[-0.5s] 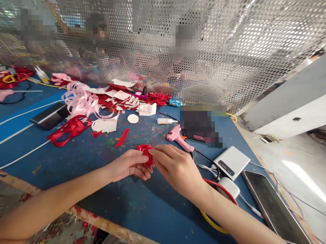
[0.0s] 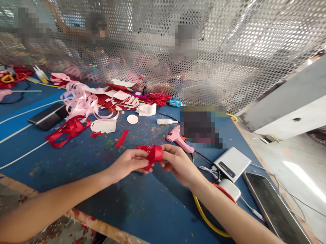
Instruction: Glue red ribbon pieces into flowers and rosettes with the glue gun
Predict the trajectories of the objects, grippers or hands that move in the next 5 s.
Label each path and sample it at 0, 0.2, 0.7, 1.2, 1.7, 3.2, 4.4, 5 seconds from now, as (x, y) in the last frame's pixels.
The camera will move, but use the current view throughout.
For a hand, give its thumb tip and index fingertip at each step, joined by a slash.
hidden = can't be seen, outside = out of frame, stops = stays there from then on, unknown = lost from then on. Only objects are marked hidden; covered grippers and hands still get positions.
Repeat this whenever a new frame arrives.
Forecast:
scissors with red and yellow handles: (203, 193) (203, 193) (203, 193) (203, 193) (203, 193) (202, 177) (193, 162) (187, 177)
short red ribbon piece: (156, 154) (157, 158) (152, 162) (150, 158) (150, 160) (152, 163) (154, 172) (155, 175)
left hand: (152, 159)/(155, 160) (154, 165)/(154, 164) (149, 153)/(155, 159) (152, 160)/(146, 156) (153, 163)/(141, 157) (154, 169)/(137, 161) (157, 178)/(140, 168) (153, 184)/(160, 185)
right hand: (156, 153)/(157, 156) (153, 156)/(152, 148) (158, 153)/(149, 149) (150, 156)/(149, 157) (152, 152)/(155, 164) (201, 177)/(211, 176) (195, 164)/(206, 172) (188, 180)/(199, 188)

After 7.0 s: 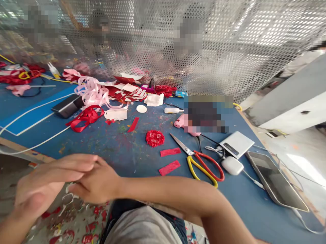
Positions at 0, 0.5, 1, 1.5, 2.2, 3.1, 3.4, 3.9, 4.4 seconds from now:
pink glue gun: (184, 124) (184, 124) (184, 124) (184, 124) (188, 121) (196, 157) (195, 158) (196, 158) (198, 160)
right hand: (77, 194)/(82, 167) (90, 135)/(93, 128) (162, 118)/(153, 112) (178, 154)/(175, 154) (197, 129)/(193, 126) (200, 157)/(196, 156) (199, 157)/(196, 158) (201, 158)/(198, 159) (203, 160)/(202, 163)

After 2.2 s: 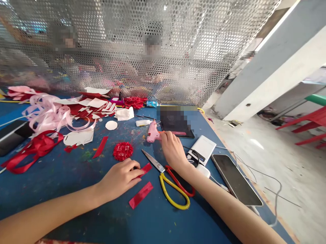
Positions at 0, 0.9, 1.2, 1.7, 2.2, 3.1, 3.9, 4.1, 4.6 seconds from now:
short red ribbon piece: (144, 170) (144, 170) (144, 170) (144, 170) (144, 170) (132, 175) (127, 179) (127, 175) (128, 165)
pink glue gun: (154, 133) (163, 175) (163, 177) (164, 179) (166, 182) (151, 143) stops
left hand: (139, 175)/(144, 173) (131, 177)/(139, 167) (131, 178)/(139, 166) (132, 180)/(139, 167) (133, 181)/(139, 166) (122, 157)/(124, 165) (126, 170)/(117, 164) (125, 167)/(117, 160) (126, 165)/(120, 156)
right hand: (163, 139)/(160, 137) (166, 172)/(163, 171) (166, 172)/(164, 173) (166, 173)/(165, 175) (169, 176)/(169, 179) (132, 179)/(137, 181) (130, 183)/(126, 185) (129, 181)/(124, 183) (127, 165)/(128, 167)

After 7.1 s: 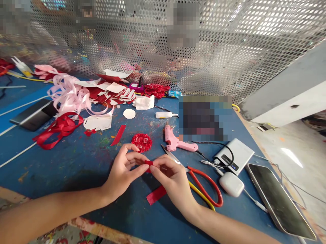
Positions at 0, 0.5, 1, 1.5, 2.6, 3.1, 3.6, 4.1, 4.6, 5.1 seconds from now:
red rosette with gold emblem: (142, 142) (142, 142) (144, 145) (139, 135) (137, 155) (135, 148) (129, 133) (133, 143) (134, 146) (133, 146)
pink glue gun: (175, 141) (175, 141) (172, 137) (194, 140) (194, 145) (191, 148) (193, 150) (175, 170) (170, 169) (170, 169)
left hand: (148, 164)/(137, 151) (143, 151)/(144, 137) (143, 145)/(142, 126) (128, 120)/(138, 128) (130, 155)/(142, 154) (128, 147)/(142, 149) (131, 136)/(135, 127) (137, 142)/(137, 137) stops
right hand: (151, 164)/(151, 167) (164, 162)/(162, 157) (185, 143)/(179, 135) (187, 140)/(188, 136) (188, 143)/(187, 138) (188, 145)/(185, 140) (188, 147)/(187, 141) (179, 160)/(172, 160) (176, 158)/(171, 163) (176, 159)/(171, 163)

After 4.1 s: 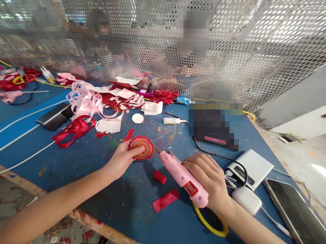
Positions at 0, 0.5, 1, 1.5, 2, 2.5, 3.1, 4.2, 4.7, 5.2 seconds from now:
red rosette with gold emblem: (141, 148) (141, 151) (140, 151) (137, 146) (138, 152) (144, 166) (146, 170) (148, 172) stops
short red ribbon piece: (160, 177) (160, 177) (160, 177) (160, 177) (157, 177) (167, 164) (166, 167) (167, 169) stops
pink glue gun: (183, 178) (178, 177) (178, 177) (174, 157) (171, 153) stops
left hand: (145, 147)/(145, 143) (147, 149)/(146, 145) (146, 148)/(146, 144) (141, 143)/(141, 139) (144, 150)/(145, 146) (150, 163)/(148, 156) (152, 169)/(149, 160) stops
right hand: (187, 168)/(180, 168) (184, 166)/(178, 170) (184, 167)/(179, 171) (181, 160)/(178, 156) (161, 181)/(160, 181) (171, 163)/(167, 161) (162, 166)/(167, 166) stops

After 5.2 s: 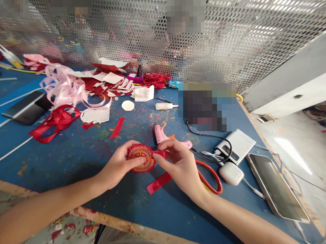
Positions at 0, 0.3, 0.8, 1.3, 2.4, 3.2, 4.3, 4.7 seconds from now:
red rosette with gold emblem: (141, 159) (128, 141) (119, 148) stops
short red ribbon piece: (159, 155) (143, 137) (134, 144) stops
short red ribbon piece: (159, 182) (159, 182) (159, 182) (159, 182) (159, 182) (158, 183) (159, 217) (159, 215)
pink glue gun: (165, 138) (165, 138) (183, 147) (211, 208) (207, 209) (167, 133) stops
left hand: (146, 156)/(143, 147) (135, 142)/(130, 129) (134, 181)/(144, 161) (160, 225)/(167, 189) (159, 222)/(168, 190) (147, 207)/(158, 194) (162, 207)/(150, 188) (165, 202)/(149, 184)
right hand: (156, 152)/(161, 150) (175, 145)/(170, 135) (184, 150)/(181, 140) (210, 201)/(209, 200) (209, 198)/(217, 214) (172, 154)/(168, 148) (168, 222)/(162, 221) (284, 202)/(284, 198)

